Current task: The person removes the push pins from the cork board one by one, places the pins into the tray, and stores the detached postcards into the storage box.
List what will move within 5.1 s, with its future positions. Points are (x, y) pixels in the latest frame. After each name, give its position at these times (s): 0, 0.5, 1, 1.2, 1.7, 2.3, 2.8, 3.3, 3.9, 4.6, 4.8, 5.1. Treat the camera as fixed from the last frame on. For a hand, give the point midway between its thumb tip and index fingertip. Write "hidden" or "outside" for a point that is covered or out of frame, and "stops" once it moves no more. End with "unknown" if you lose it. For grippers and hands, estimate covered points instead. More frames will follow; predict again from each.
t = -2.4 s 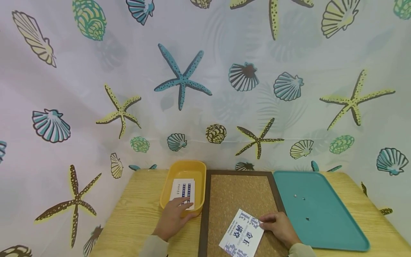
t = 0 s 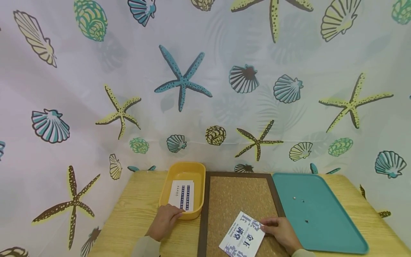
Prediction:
white postcard with purple floral corners and large Chinese characters: (242, 237) (243, 237) (243, 234) (243, 232) (239, 222) (225, 201) (216, 189) (205, 187) (195, 186) (190, 189) (188, 191) (186, 193)
right hand: (259, 221) (259, 221) (261, 218) (260, 215) (256, 204) (243, 185) (232, 175) (222, 173) (211, 170) (203, 172) (200, 173) (197, 175)

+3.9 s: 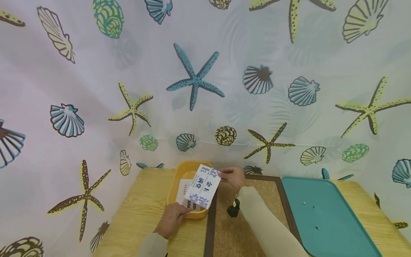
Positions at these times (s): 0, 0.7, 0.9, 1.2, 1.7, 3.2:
white postcard with purple floral corners and large Chinese characters: (203, 186) (198, 189) (196, 191) (194, 192) (191, 193) (190, 196)
right hand: (220, 171) (211, 172) (208, 173) (205, 175) (204, 176) (199, 176)

